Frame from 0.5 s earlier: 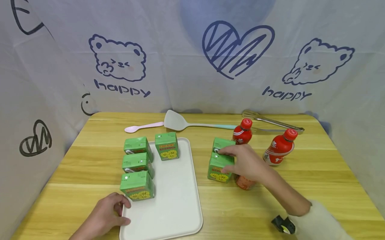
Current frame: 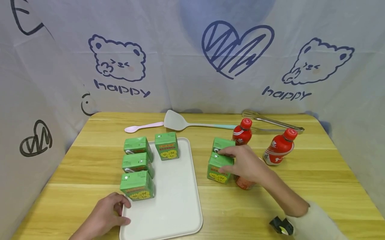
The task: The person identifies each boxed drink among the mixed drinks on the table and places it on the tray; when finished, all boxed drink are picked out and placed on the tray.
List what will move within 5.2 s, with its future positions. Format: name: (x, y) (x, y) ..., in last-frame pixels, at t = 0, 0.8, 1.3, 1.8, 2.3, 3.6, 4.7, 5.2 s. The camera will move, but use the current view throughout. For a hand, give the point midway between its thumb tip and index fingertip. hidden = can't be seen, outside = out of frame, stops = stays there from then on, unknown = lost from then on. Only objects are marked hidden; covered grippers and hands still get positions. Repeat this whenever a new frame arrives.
green drink carton: (220, 168) (220, 169) (219, 166) (212, 165) (198, 163) (169, 164) stops
right hand: (215, 161) (215, 161) (215, 159) (208, 156) (194, 153) (165, 155) (178, 152) (204, 147)

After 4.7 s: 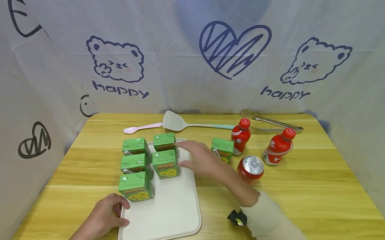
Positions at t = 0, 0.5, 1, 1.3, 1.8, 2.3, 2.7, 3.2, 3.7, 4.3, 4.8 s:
green drink carton with straw: (222, 151) (222, 151) (222, 151) (221, 154) (222, 153) (223, 154) (222, 154) (214, 157) (198, 167) (179, 180) (167, 186)
right hand: (177, 152) (202, 147) (219, 142) (219, 145) (219, 145) (219, 145) (217, 145) (208, 150) (192, 159) (175, 172) (165, 178)

